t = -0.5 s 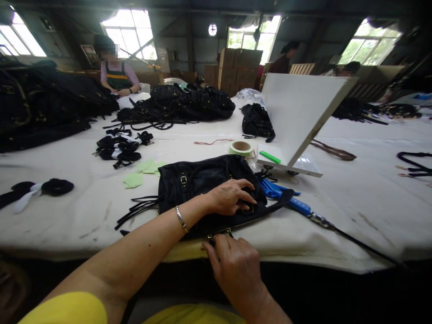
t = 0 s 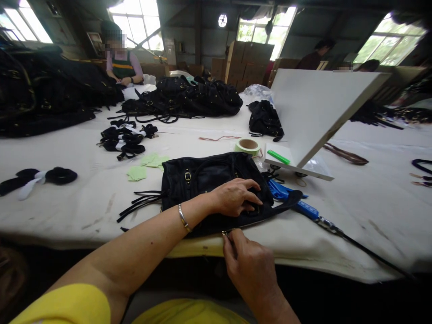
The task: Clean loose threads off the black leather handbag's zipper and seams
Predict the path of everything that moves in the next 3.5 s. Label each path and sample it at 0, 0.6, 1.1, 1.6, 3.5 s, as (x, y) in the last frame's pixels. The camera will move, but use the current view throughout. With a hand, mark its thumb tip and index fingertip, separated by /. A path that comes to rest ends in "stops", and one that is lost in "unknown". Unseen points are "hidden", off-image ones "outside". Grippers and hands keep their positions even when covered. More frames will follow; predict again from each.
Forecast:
left hand: (253, 210)/(263, 206) (253, 209)/(263, 206) (254, 209)/(263, 206) (254, 209)/(262, 205) (168, 223)/(162, 210)
right hand: (231, 235)/(232, 246) (236, 236)/(240, 244) (234, 230)/(242, 240) (228, 235)/(231, 244) (214, 194)/(215, 175)

